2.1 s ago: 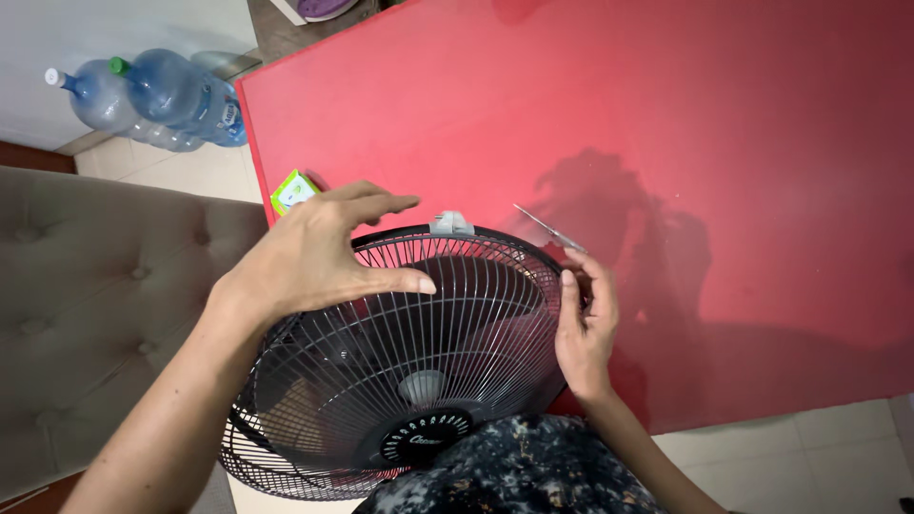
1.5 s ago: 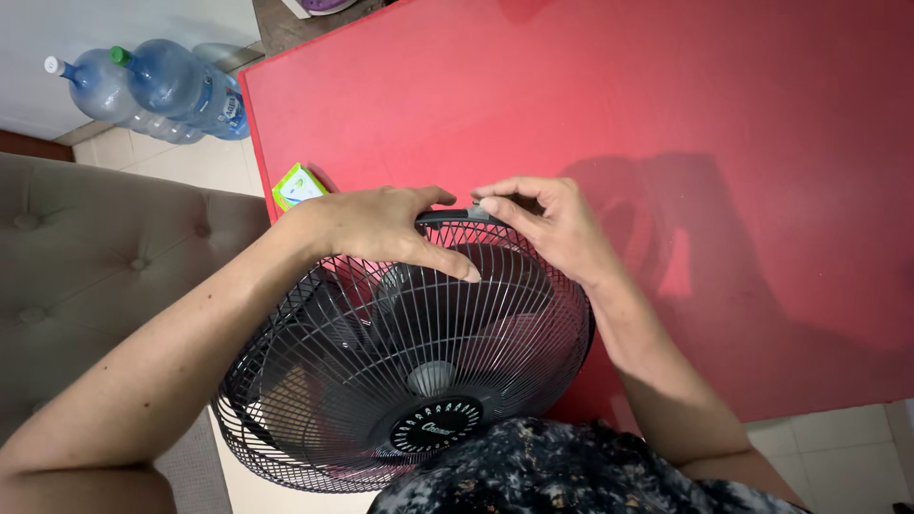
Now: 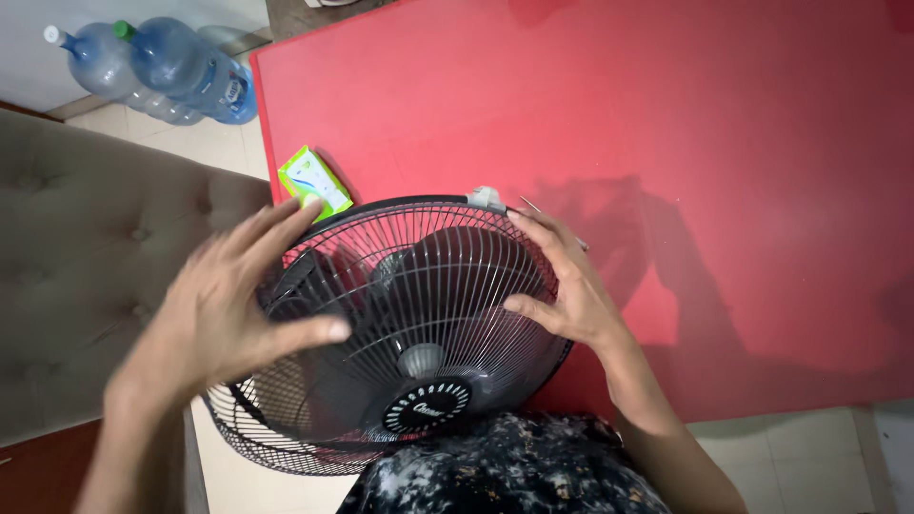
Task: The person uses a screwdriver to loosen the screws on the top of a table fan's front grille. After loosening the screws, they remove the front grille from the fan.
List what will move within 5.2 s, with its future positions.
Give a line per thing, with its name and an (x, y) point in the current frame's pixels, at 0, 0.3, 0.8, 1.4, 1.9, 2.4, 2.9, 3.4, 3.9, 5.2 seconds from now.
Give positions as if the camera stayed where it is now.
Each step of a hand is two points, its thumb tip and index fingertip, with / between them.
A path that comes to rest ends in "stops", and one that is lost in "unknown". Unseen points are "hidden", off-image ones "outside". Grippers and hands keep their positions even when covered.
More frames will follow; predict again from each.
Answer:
black table fan with wire grille: (393, 336) (398, 346) (415, 345) (411, 330) (412, 344) (414, 339) (411, 344) (413, 347) (415, 328) (443, 298)
small screwdriver: (554, 223) hidden hidden hidden hidden hidden hidden hidden hidden (548, 195)
left hand: (352, 337)/(311, 190) (290, 388)/(207, 321) (316, 381)/(231, 357) (320, 353)/(228, 340) (359, 383)/(235, 370) (336, 388)/(251, 382) (337, 395)/(272, 381) (398, 261)/(369, 156) (458, 203)/(458, 185) (469, 203)/(463, 198)
right hand: (501, 305)/(518, 215) (512, 307)/(552, 218) (523, 274)/(559, 211) (535, 237)/(557, 189) (534, 222)/(537, 171) (531, 207)/(539, 173) (504, 239)/(530, 185) (495, 242)/(525, 193) (547, 213)/(540, 182) (548, 201)/(535, 188)

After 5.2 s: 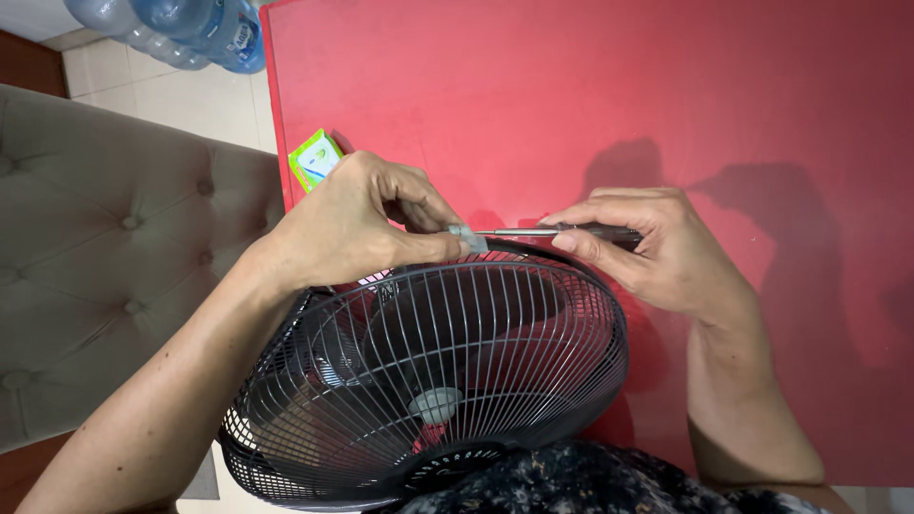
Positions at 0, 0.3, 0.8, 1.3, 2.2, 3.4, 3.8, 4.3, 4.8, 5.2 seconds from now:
black table fan with wire grille: (426, 371) (425, 372) (422, 376) (423, 378) (424, 380) (443, 365) (471, 342) (480, 331) (476, 333) (472, 336)
small screwdriver: (560, 233) (557, 231) (552, 230) (550, 229) (555, 231) (554, 230) (555, 242) (546, 265) (544, 239) (547, 256)
left hand: (460, 252)/(454, 240) (458, 254)/(455, 241) (460, 253)/(457, 240) (458, 254)/(460, 242) (456, 256)/(453, 240) (463, 254)/(462, 242) (459, 266)/(469, 246) (463, 271)/(473, 247) stops
right hand: (560, 243)/(545, 224) (557, 239)/(546, 225) (549, 248)/(541, 218) (552, 231)/(556, 216) (564, 239)/(576, 230) (569, 248)/(569, 217) (563, 262)/(566, 231) (566, 272)/(555, 286) (573, 252)/(557, 222) (562, 278)/(564, 249)

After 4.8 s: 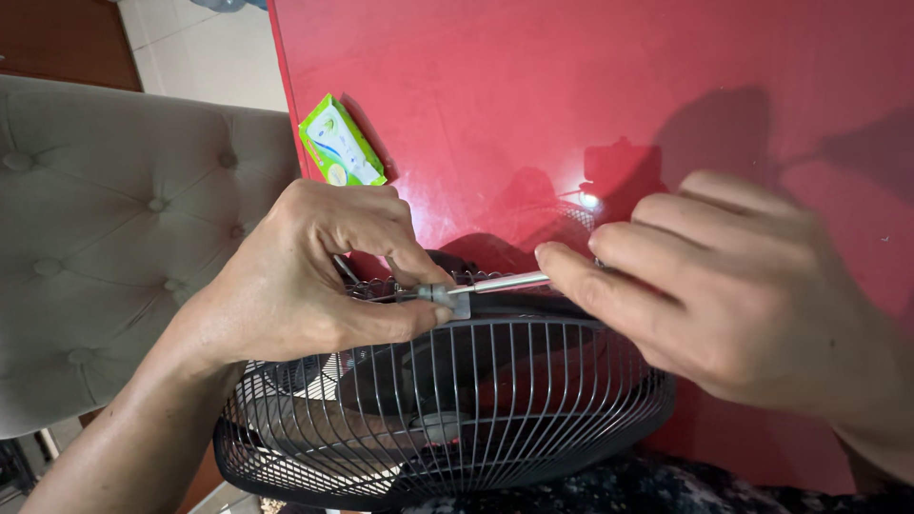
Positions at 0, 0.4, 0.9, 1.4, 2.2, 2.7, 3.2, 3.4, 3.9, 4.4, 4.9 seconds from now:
black table fan with wire grille: (443, 404) (438, 407) (430, 411) (425, 415) (417, 416) (413, 419) (409, 417) (407, 417) (407, 416) (398, 433) (410, 430)
small screwdriver: (543, 278) (554, 287) (546, 287) (541, 285) (520, 286) (519, 289) (503, 293) (498, 290) (497, 283) (606, 177) (614, 179)
left hand: (436, 318)/(443, 293) (435, 320)/(445, 295) (432, 316)/(440, 295) (431, 318)/(437, 298) (436, 319)/(437, 298) (435, 318)/(435, 298) (434, 318)/(431, 295) (433, 316)/(431, 297) (433, 316)/(435, 292) (430, 312)/(440, 289) (415, 288)/(438, 238)
right hand: (581, 297)/(560, 259) (570, 318)/(578, 277) (556, 305)/(561, 275) (562, 313)/(553, 276) (565, 300)/(550, 286) (556, 312)/(524, 266) (526, 315)/(524, 293) (523, 312)/(517, 286) (538, 309)/(513, 274) (599, 182)/(604, 164) (599, 188)/(610, 164)

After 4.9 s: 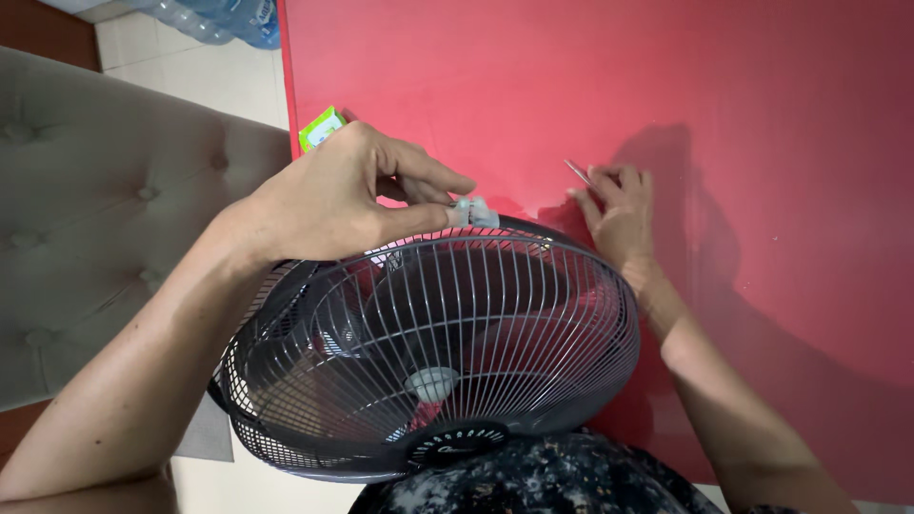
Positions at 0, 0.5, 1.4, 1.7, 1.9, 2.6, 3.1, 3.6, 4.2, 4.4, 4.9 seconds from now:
left hand: (444, 223)/(463, 187) (434, 211)/(447, 177) (450, 361)/(382, 173) (336, 445)/(199, 384) (367, 442)/(247, 397) (342, 387)/(253, 354) (348, 395)/(233, 355) (371, 373)/(231, 359) (363, 431)/(279, 431) (369, 421)/(293, 419) (361, 414)/(276, 412)
right hand: (576, 189)/(585, 170) (549, 292)/(561, 215) (507, 248)/(521, 177) (534, 234)/(564, 195) (542, 227)/(568, 195) (531, 234)/(565, 185) (522, 224)/(555, 187) (571, 237)/(599, 189) (560, 249)/(598, 180) (564, 250)/(602, 188) (560, 240)/(596, 177)

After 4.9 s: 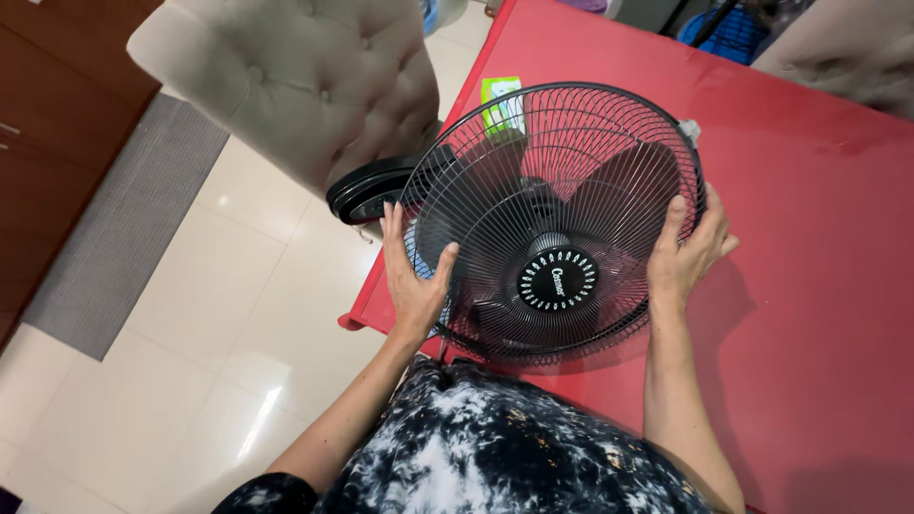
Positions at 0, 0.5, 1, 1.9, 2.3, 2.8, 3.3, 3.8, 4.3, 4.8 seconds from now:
black table fan with wire grille: (546, 226) (542, 224) (543, 224) (561, 228) (562, 231) (564, 239) (559, 241) (578, 230) (581, 220) (570, 225)
left hand: (456, 247)/(396, 206) (467, 243)/(405, 198) (470, 240)/(413, 194) (471, 239)/(419, 188) (471, 238)/(423, 190) (460, 262)/(391, 216) (446, 268)/(395, 221) (465, 218)/(425, 153) (556, 189)/(522, 108) (467, 280)/(407, 219)
right hand: (678, 203)/(706, 188) (680, 208)/(706, 197) (678, 208)/(712, 196) (678, 204)/(710, 174) (685, 201)/(709, 173) (682, 198)/(708, 161) (683, 197)/(715, 171) (684, 194)/(717, 171) (688, 187)/(725, 175) (695, 186)/(734, 166)

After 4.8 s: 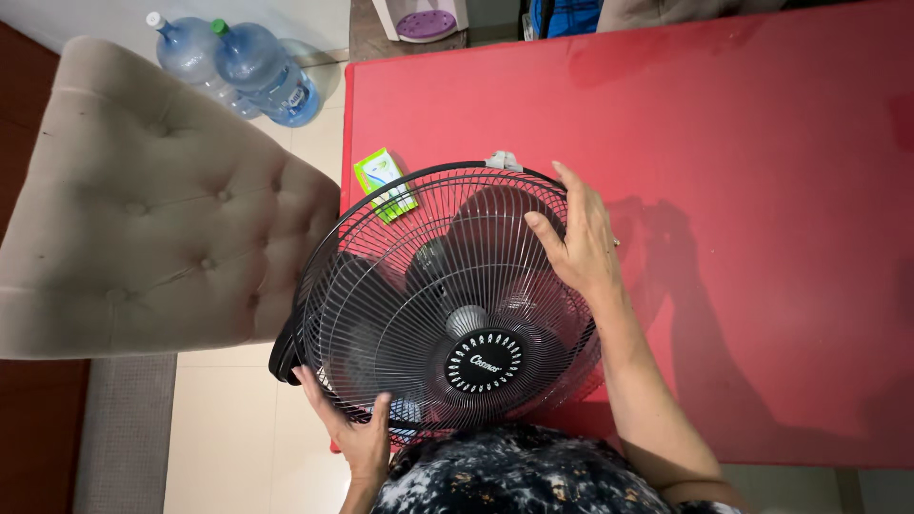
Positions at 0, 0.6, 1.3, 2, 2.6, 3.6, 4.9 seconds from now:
black table fan with wire grille: (448, 300) (448, 306) (454, 311) (445, 313) (431, 316) (421, 304) (402, 271)
left hand: (392, 392)/(302, 372) (381, 372)/(298, 351) (384, 376)/(301, 362) (384, 401)/(278, 339) (365, 407)/(286, 344) (418, 194)/(420, 143) (409, 246)/(404, 171)
right hand: (530, 214)/(561, 170) (547, 206)/(544, 168) (544, 201)/(540, 167) (518, 210)/(525, 165) (488, 232)/(505, 166) (488, 221)/(500, 166) (471, 235)/(492, 179)

